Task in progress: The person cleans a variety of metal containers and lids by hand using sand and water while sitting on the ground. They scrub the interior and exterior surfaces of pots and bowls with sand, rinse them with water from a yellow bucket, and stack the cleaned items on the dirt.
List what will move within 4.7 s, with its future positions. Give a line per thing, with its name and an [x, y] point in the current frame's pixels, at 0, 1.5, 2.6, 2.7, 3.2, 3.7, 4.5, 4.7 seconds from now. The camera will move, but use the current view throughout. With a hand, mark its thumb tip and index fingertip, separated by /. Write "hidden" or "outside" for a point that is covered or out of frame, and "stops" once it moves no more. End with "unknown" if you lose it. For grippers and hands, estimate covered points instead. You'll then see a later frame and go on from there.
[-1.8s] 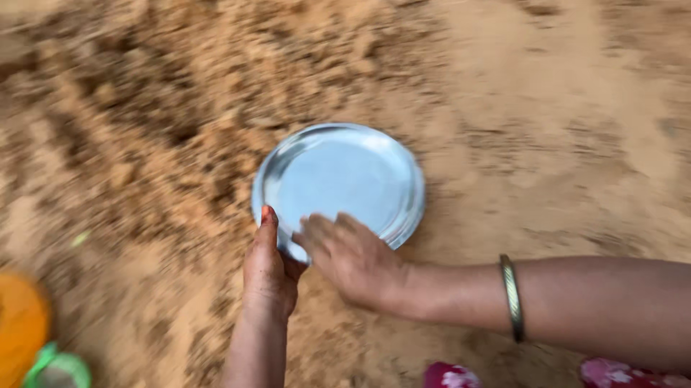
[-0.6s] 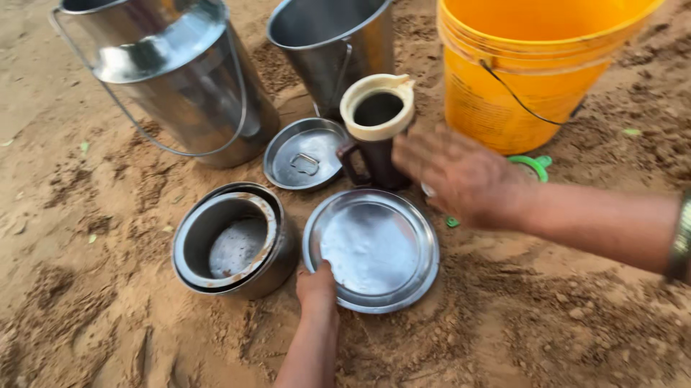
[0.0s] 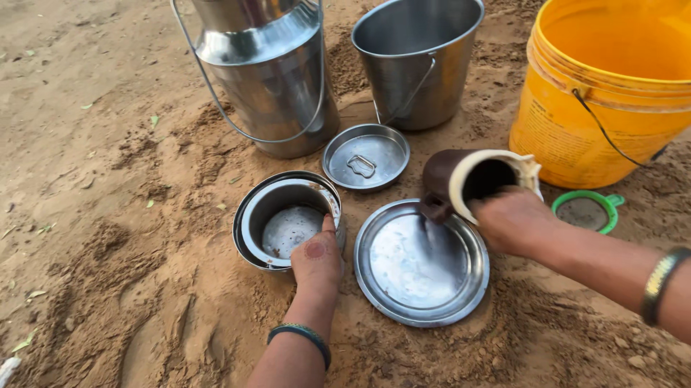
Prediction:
brown jug with cream rim: [475, 186] [458, 260] [437, 231] [444, 221] [501, 264] [550, 363] [530, 309] [494, 284]
steel pot with inner liner: [288, 223] [224, 219] stops
left hand: [323, 246]/[324, 217] [507, 276]/[510, 252] [437, 232]/[442, 199] [407, 221]/[412, 191] [392, 219]/[394, 220] [454, 263]/[456, 279] [444, 243]/[466, 231] [452, 250]/[475, 186]
right hand: [492, 226]/[493, 224] [437, 274]/[418, 255] [425, 260]/[406, 244] [445, 272]/[424, 258] [505, 306]/[496, 270] [441, 337]/[475, 313] [499, 301]/[534, 290] [493, 254]/[511, 258]

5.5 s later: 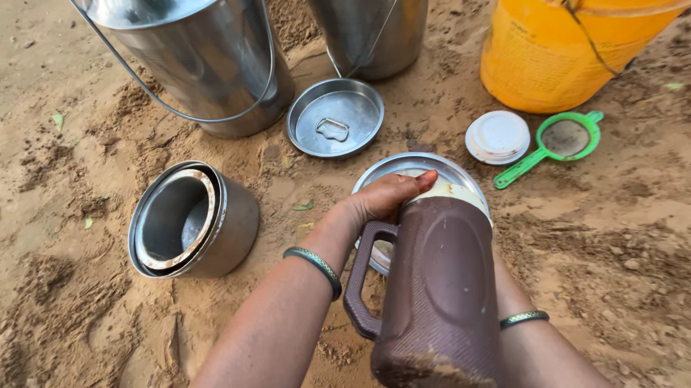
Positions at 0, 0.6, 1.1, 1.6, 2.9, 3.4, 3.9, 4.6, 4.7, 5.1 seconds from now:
brown jug with cream rim: [441, 286] [405, 236] [615, 186] [667, 232] [634, 300] [630, 307] [617, 308] [651, 308] [653, 311] [654, 297]
left hand: [434, 174]/[440, 197] [360, 143]/[372, 162] [633, 194]/[617, 192] [671, 197]/[679, 151] outside [689, 375]/outside [681, 378]/outside outside outside outside
right hand: [450, 229]/[437, 227] [516, 205]/[497, 192] [568, 283]/[599, 254] outside [595, 286]/[593, 267] [596, 350]/[594, 328] [598, 334]/[603, 316] [574, 323]/[580, 305] [582, 311]/[588, 294] [637, 257]/[637, 242]

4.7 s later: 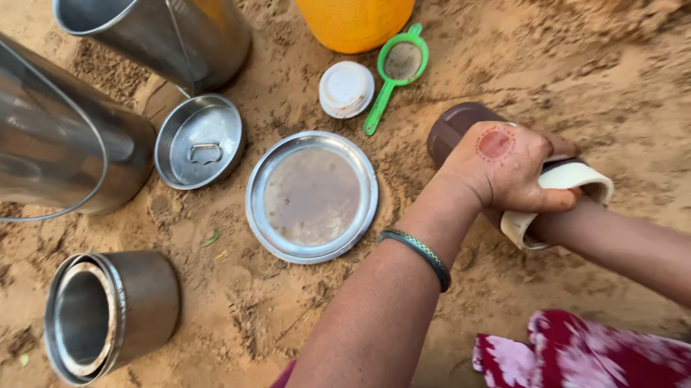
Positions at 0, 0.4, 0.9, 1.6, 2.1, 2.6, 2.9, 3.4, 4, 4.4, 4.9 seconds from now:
brown jug with cream rim: [515, 172] [500, 163] [476, 148] [481, 141] [482, 127] [483, 131] [482, 136] [495, 133] [412, 95] [374, 112] [44, 252]
left hand: [567, 205]/[572, 153] [525, 154]/[516, 95] [546, 179]/[551, 145] [567, 155]/[563, 126] [557, 136]/[556, 111] [564, 126]/[568, 97] [558, 148]/[568, 121] [557, 133]/[551, 121] [391, 86]/[385, 77] [322, 104]/[316, 95] [84, 271]/[83, 258]
right hand: [481, 197]/[482, 180] [488, 135]/[489, 121] [483, 134]/[481, 126] [481, 147]/[474, 140] [483, 141]/[482, 131] [486, 136]/[494, 125] [505, 119]/[510, 115] [555, 120]/[530, 93] [550, 37]/[539, 16] [442, 72]/[425, 87] [26, 259]/[34, 237]

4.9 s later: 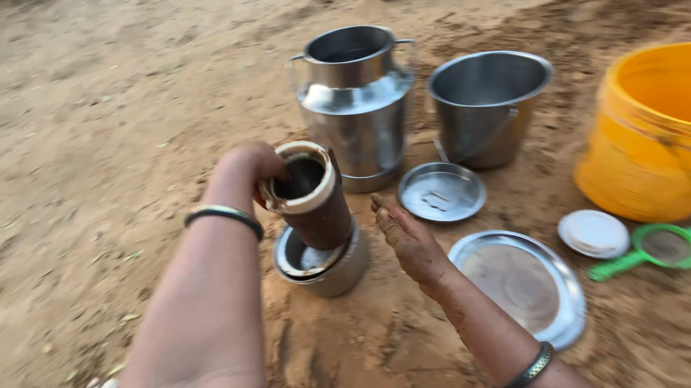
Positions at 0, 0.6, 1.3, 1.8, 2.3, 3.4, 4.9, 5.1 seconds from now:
round steel plate: [517, 291] [517, 291] [516, 297] [514, 297] [465, 230] [456, 201] [574, 216] [554, 203]
brown jug with cream rim: [312, 196] [313, 240] [293, 245] [291, 243] [297, 239] stops
steel lid with handle: [442, 192] [442, 192] [442, 192] [442, 192] [442, 192] [510, 261] [529, 245] [529, 245]
left hand: [341, 229]/[339, 219] [287, 204]/[290, 197] [353, 207]/[348, 199] [364, 201]/[349, 201] [410, 176]/[402, 193] [402, 191]/[402, 190] [528, 211]/[543, 204] [520, 194]/[532, 187]
right hand: [385, 214]/[375, 200] [404, 238]/[406, 227] [552, 284]/[582, 270] [568, 280]/[572, 287] [522, 221]/[525, 223] [551, 230]/[534, 249] [536, 176]/[521, 176] [552, 234]/[548, 194]

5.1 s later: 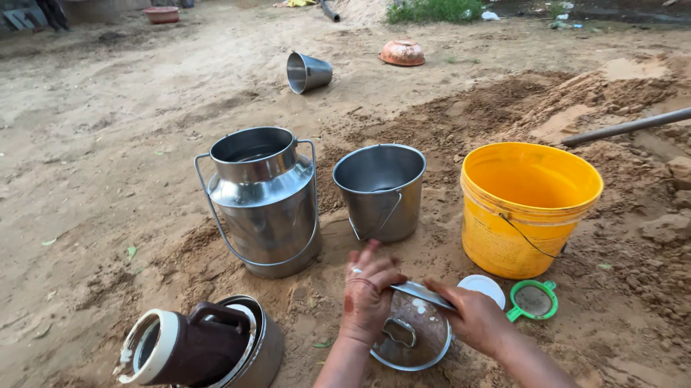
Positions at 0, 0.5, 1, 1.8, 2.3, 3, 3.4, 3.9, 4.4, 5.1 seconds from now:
round steel plate: [421, 295] [406, 306] [388, 292] [475, 350] outside outside outside outside outside outside
left hand: [397, 286]/[405, 280] [352, 295]/[381, 289] [331, 293]/[362, 279] [423, 298]/[430, 314] [469, 387]/outside [459, 377]/outside [464, 383]/outside [460, 372]/outside [462, 378]/[466, 387] [464, 378]/outside
right hand: [430, 322]/[423, 281] [385, 363]/[373, 319] [380, 321]/[375, 282] outside outside outside [519, 385]/[524, 387] [493, 382]/[493, 347] outside/[481, 373] [501, 366]/[503, 337]

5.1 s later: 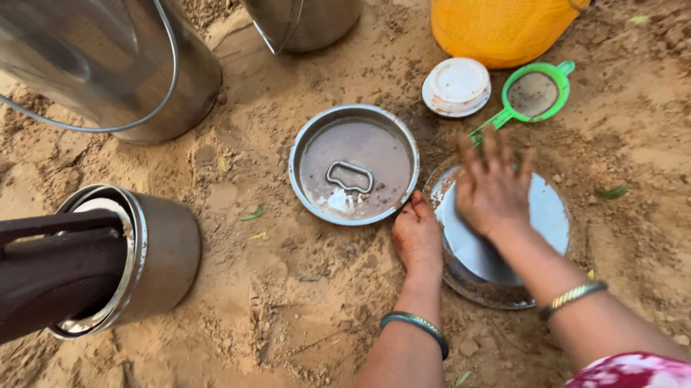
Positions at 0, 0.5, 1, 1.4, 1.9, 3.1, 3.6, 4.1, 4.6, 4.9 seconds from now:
round steel plate: [499, 228] [502, 225] [496, 225] [492, 229] [494, 227] [485, 230] [516, 239] [544, 259] [516, 251] [544, 269]
left hand: [419, 194]/[427, 207] [418, 192]/[422, 200] [416, 196]/[423, 207] [414, 193]/[420, 205] [415, 195]/[418, 204] [407, 193]/[407, 207] [515, 190]/[494, 194] [515, 212]/[506, 211] [470, 254]/[474, 254] [489, 246]/[487, 252]
right hand: [464, 171]/[467, 136] [446, 193]/[450, 154] [450, 222]/[457, 183] [522, 201]/[549, 164] [537, 173]/[565, 142] [571, 209]/[590, 168] [562, 161]/[551, 149] [528, 206]/[518, 186] [574, 206]/[543, 196] [545, 242]/[544, 217]

